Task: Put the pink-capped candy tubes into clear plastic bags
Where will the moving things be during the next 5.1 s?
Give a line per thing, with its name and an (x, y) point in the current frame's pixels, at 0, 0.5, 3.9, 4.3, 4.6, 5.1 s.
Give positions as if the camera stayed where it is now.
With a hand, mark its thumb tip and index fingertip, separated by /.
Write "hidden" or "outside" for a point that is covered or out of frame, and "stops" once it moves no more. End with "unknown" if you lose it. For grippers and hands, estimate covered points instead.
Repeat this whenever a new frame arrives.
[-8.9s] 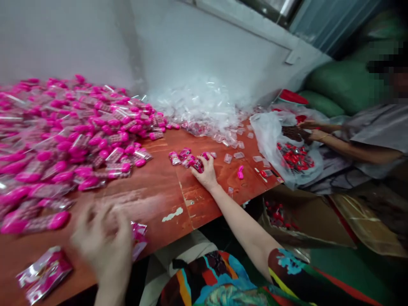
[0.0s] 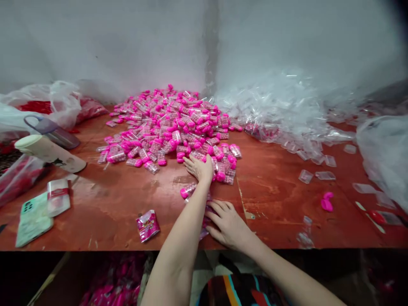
bunch of pink-capped candy tubes: (214, 168) (213, 162) (223, 160) (223, 160) (219, 161) (215, 174)
left hand: (205, 155)/(189, 155) (238, 159)/(230, 148) (215, 130)/(212, 133) (239, 132)/(230, 120) (255, 169)/(248, 161) (198, 192)/(197, 185)
right hand: (207, 226)/(203, 214) (206, 225)/(206, 213) (203, 216)/(202, 208) (210, 213)/(207, 205) (209, 218)/(206, 209) (219, 229)/(212, 220)

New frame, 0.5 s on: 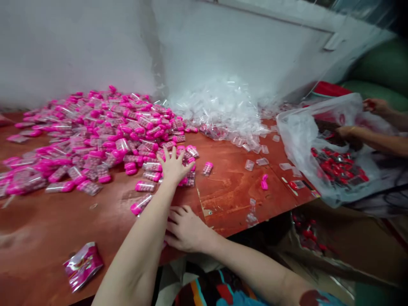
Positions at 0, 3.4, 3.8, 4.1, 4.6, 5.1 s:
bunch of pink-capped candy tubes: (169, 170) (180, 165) (180, 165) (177, 167) (174, 182) (174, 182)
pink printed plastic sleeve: (174, 222) (174, 222) (174, 222) (174, 222) (174, 222) (181, 234)
left hand: (194, 162)/(186, 152) (171, 136)/(169, 139) (194, 136)/(185, 125) (211, 169)/(205, 163) (143, 209)/(143, 200) (178, 259)/(184, 266)
right hand: (163, 240)/(164, 227) (161, 231)/(160, 222) (167, 226)/(164, 218) (166, 231)/(163, 222) (178, 240)/(171, 233) (188, 260)/(182, 245)

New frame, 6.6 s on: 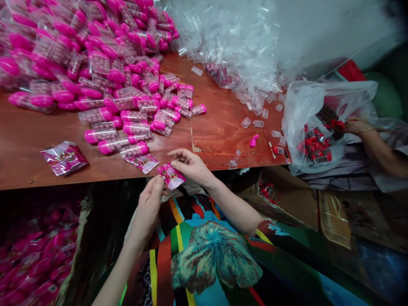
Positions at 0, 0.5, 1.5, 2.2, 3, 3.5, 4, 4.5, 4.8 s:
pink printed plastic sleeve: (171, 176) (146, 169) (104, 178) (126, 174) (137, 169) (145, 169) (146, 171) (154, 171) (158, 173)
pink-capped candy tube: (135, 150) (135, 150) (129, 151) (184, 146) (172, 164) (167, 172) (165, 176) (158, 173) (160, 174)
right hand: (170, 163)/(167, 156) (157, 172)/(158, 173) (137, 153)/(130, 143) (192, 147)/(181, 135) (165, 170)/(165, 154) (160, 181)/(162, 160) (161, 187)/(158, 164) (165, 177)/(163, 162) (166, 183)/(163, 169)

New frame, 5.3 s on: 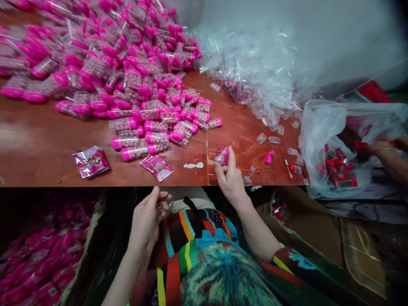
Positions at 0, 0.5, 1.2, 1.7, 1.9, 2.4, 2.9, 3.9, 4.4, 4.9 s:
pink printed plastic sleeve: (222, 156) (236, 147) stops
pink-capped candy tube: (222, 156) (236, 147) stops
pink printed plastic sleeve: (157, 167) (155, 164) (160, 164) (158, 162) (159, 163) (157, 165) (164, 169) (170, 175) (176, 174) (210, 155)
pink-capped candy tube: (178, 139) (178, 139) (178, 139) (178, 139) (177, 137) (188, 147) (189, 174) (185, 183) (180, 176) (210, 155)
left hand: (163, 186)/(169, 194) (157, 176)/(161, 191) (169, 170)/(166, 180) (166, 165)/(163, 179) (163, 166)/(155, 178) (159, 164)/(153, 176) (165, 169)/(163, 175) (186, 175)/(180, 192) (188, 181)/(188, 191) (186, 176)/(188, 179)
right hand: (209, 166)/(219, 150) (163, 170)/(164, 168) (169, 169)/(168, 159) (172, 166)/(165, 156) (184, 139)/(175, 132) (183, 152)/(179, 146) (194, 173)/(185, 169) (189, 186)/(185, 173) (190, 186)/(187, 172) (214, 164)/(215, 156)

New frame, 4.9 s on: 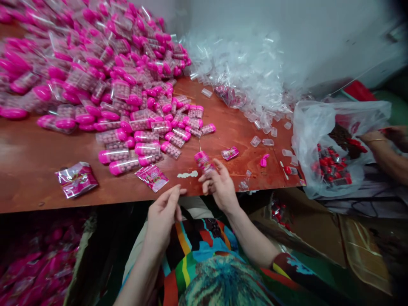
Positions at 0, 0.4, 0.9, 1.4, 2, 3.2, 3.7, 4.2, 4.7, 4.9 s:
pink printed plastic sleeve: (204, 163) (222, 137) stops
pink-capped candy tube: (204, 163) (222, 137) stops
pink-capped candy tube: (171, 150) (166, 147) (180, 161) (182, 165) (182, 164) (178, 166) (181, 165) (176, 178) (175, 178) (181, 178)
pink printed plastic sleeve: (152, 177) (150, 173) (153, 175) (172, 183) (162, 182) (161, 173) (163, 176) (160, 178) (159, 177) (156, 177)
pink printed plastic sleeve: hidden hidden hidden hidden (175, 167) (172, 158) stops
left hand: (179, 189)/(182, 190) (164, 185)/(162, 173) (161, 189)/(163, 177) (174, 183)/(168, 190) (164, 179)/(158, 192) (165, 173)/(160, 182) (164, 174)/(161, 182) (158, 173)/(157, 189) (158, 173)/(162, 187) (156, 174)/(155, 184)
right hand: (208, 173)/(209, 164) (170, 150)/(169, 143) (168, 167)/(172, 162) (171, 174)/(176, 166) (180, 170)/(179, 165) (164, 175)/(169, 165) (170, 171)/(176, 163) (172, 181)/(174, 176) (174, 178)/(170, 169) (184, 170)/(172, 175)

